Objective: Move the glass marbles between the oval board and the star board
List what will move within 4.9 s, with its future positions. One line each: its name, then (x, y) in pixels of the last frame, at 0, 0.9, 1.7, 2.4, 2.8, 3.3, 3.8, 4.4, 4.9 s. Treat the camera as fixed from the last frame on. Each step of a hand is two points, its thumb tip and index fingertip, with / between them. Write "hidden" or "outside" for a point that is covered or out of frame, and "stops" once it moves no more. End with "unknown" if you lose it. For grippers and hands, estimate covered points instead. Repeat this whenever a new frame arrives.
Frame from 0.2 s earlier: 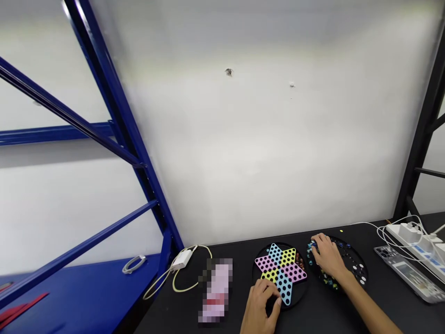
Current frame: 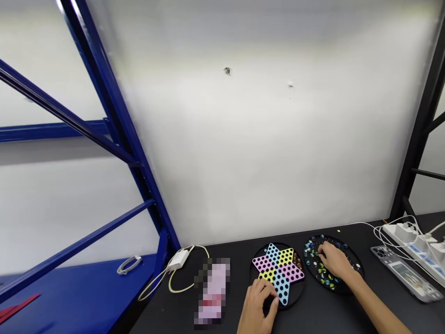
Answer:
bunch of dark blue marbles: hidden hidden (333, 244) (325, 240) (321, 238) hidden hidden (344, 264) hidden
right hand: (321, 253)/(320, 254) (337, 243)/(337, 244) (329, 229)/(328, 235) (314, 240)/(314, 239) (316, 229)/(316, 235) (307, 246)/(311, 247) (322, 250)/(332, 259) (337, 248)/(337, 260) (274, 282)/(284, 294)

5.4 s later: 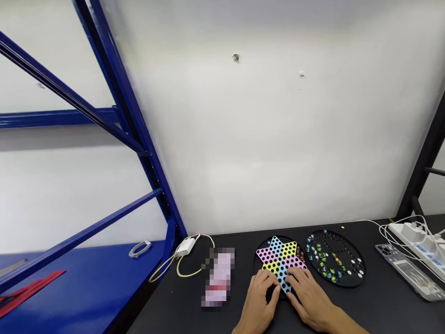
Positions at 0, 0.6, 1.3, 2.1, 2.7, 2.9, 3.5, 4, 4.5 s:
bunch of yellow marbles: hidden hidden (343, 251) (337, 252) (333, 253) (332, 252) (331, 248) (331, 244) (327, 256)
right hand: (291, 292)/(284, 283) (321, 275)/(314, 261) (341, 243)/(336, 245) (325, 271)/(318, 260) (328, 243)/(327, 245) (331, 240)/(327, 241) (321, 254)/(320, 255) (328, 233)/(326, 241) (319, 241)/(322, 252)

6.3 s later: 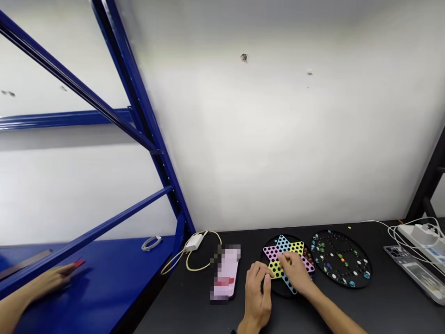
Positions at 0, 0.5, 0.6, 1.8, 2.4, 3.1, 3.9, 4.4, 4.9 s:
right hand: (272, 260)/(280, 273) (271, 282)/(265, 279) (271, 283)/(266, 279) (356, 265)/(355, 268) (336, 278)/(332, 278) unknown

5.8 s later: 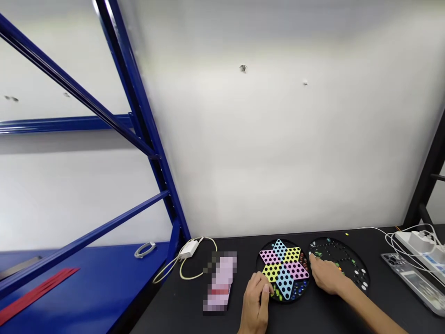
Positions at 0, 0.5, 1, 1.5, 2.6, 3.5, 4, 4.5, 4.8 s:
bunch of light blue marbles: hidden (319, 260) (332, 258) hidden hidden hidden hidden hidden (259, 264)
left hand: (267, 282)/(271, 299) (266, 283)/(271, 300) (266, 283)/(271, 301) (266, 283)/(272, 301) (267, 283)/(272, 300) (261, 283)/(268, 300) (252, 287)/(262, 302) (255, 291)/(265, 304) (258, 287)/(267, 299)
right hand: (316, 270)/(308, 259) (315, 253)/(317, 259) (325, 240)/(323, 246) (321, 267)/(328, 276) (349, 245)/(345, 250) (325, 234)/(327, 239) (259, 239)/(269, 251) (249, 264)/(252, 273) (261, 267)/(259, 257)

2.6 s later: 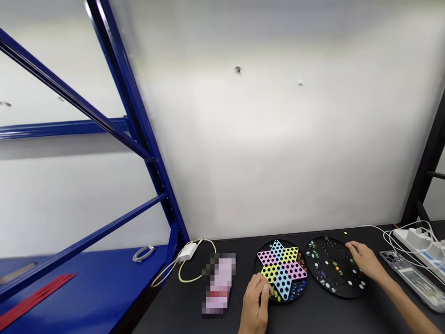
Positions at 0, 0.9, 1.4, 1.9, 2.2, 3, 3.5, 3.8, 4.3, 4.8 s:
left hand: (265, 283)/(270, 300) (260, 283)/(267, 301) (250, 288)/(260, 302) (253, 291)/(263, 304) (256, 287)/(265, 299) (267, 286)/(264, 271) (267, 286)/(266, 272) (267, 287)/(266, 274) (264, 285)/(266, 274) (264, 284)/(267, 274)
right hand: (347, 243)/(343, 248) (324, 232)/(325, 238) (257, 239)/(267, 252) (248, 265)/(250, 274) (259, 268)/(258, 258) (313, 246)/(310, 246) (315, 244)/(315, 246) (312, 242)/(315, 247) (309, 250)/(308, 251) (321, 245)/(327, 258)

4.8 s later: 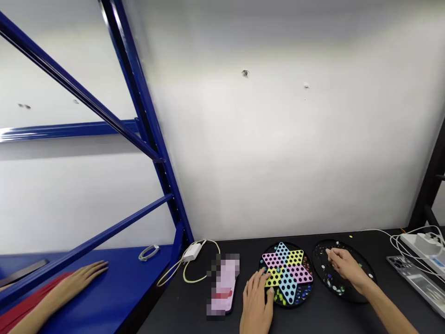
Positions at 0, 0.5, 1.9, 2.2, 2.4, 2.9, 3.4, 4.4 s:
bunch of white marbles: hidden hidden (361, 256) (352, 254) (346, 243) (341, 240) (336, 237) hidden
left hand: (269, 287)/(271, 276) (270, 289)/(272, 277) (269, 290)/(272, 277) (270, 290)/(272, 274) (277, 279)/(282, 268) (261, 273)/(265, 271) (257, 270)/(261, 268) (259, 268)/(265, 273)
right hand: (327, 248)/(333, 262) (331, 279)/(325, 279) (357, 244)/(358, 258) (349, 240)/(351, 248) (343, 237)/(343, 245) (338, 241)/(341, 250) (331, 229)/(331, 236) (263, 247)/(265, 254)

